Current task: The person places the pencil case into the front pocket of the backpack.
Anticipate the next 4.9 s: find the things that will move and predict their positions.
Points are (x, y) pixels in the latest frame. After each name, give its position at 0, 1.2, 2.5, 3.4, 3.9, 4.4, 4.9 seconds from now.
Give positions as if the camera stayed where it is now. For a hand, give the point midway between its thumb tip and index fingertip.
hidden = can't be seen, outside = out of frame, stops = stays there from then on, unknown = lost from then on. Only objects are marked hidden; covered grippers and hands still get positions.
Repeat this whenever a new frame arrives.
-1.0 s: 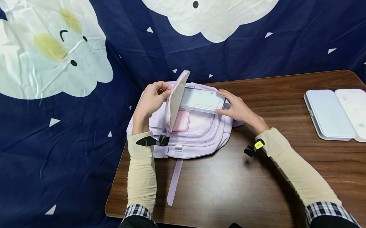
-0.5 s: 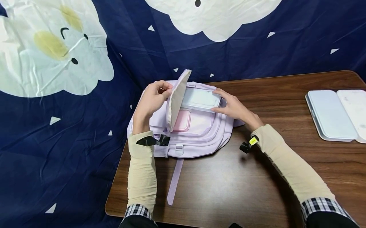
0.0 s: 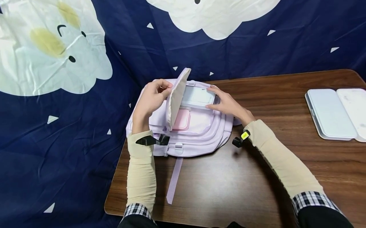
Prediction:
light blue patterned pencil case: (197, 98) (191, 95) (191, 94) (188, 94) stops
left hand: (167, 88) (166, 89) (172, 85) (173, 85) (174, 85) (172, 85) (168, 85)
right hand: (203, 97) (192, 94) (201, 93) (193, 92) (191, 92) (192, 92) (195, 95)

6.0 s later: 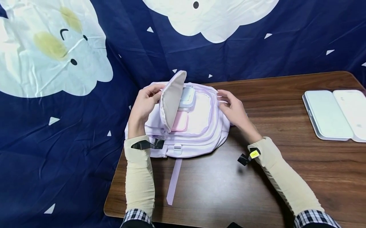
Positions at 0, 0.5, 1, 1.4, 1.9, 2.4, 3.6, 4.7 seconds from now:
right hand: (215, 97) (232, 101) (244, 101) (257, 102) (273, 103) (288, 105) (325, 112) (333, 125)

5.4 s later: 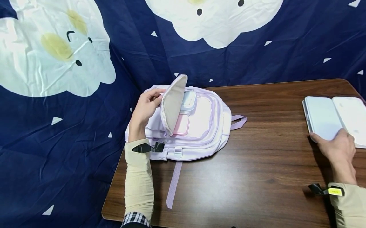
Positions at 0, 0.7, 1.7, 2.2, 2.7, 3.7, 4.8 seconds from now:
plain pale blue pencil case: (324, 117) (323, 112) (306, 102) (298, 100) (289, 98) (262, 101) (232, 111)
right hand: (325, 134) (328, 129) (317, 115) (310, 113) (302, 110) (277, 112) (246, 119)

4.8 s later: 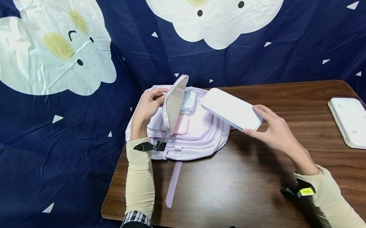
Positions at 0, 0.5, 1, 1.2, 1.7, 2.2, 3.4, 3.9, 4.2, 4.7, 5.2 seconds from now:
plain pale blue pencil case: (232, 110) (216, 120) (205, 125) (204, 126) (200, 125) (199, 123) (191, 119) (188, 118) stops
left hand: (163, 94) (164, 94) (165, 94) (166, 94) (167, 93) (169, 92) (172, 92) stops
right hand: (245, 119) (229, 127) (219, 130) (217, 131) (214, 127) (213, 124) (197, 118) (189, 117) (188, 117) (196, 118) (197, 119)

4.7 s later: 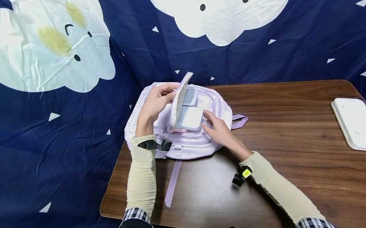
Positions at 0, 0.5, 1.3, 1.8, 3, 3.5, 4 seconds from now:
right hand: (197, 118) (198, 118) (190, 116) (193, 114) (237, 102) (255, 105) (281, 100)

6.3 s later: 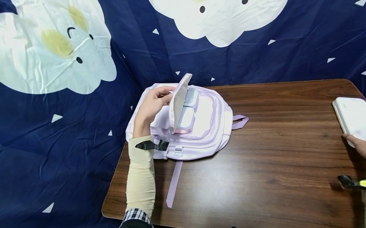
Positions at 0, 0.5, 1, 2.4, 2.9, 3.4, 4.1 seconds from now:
white pencil case: hidden hidden hidden (298, 94) (269, 99) (243, 103) (220, 108)

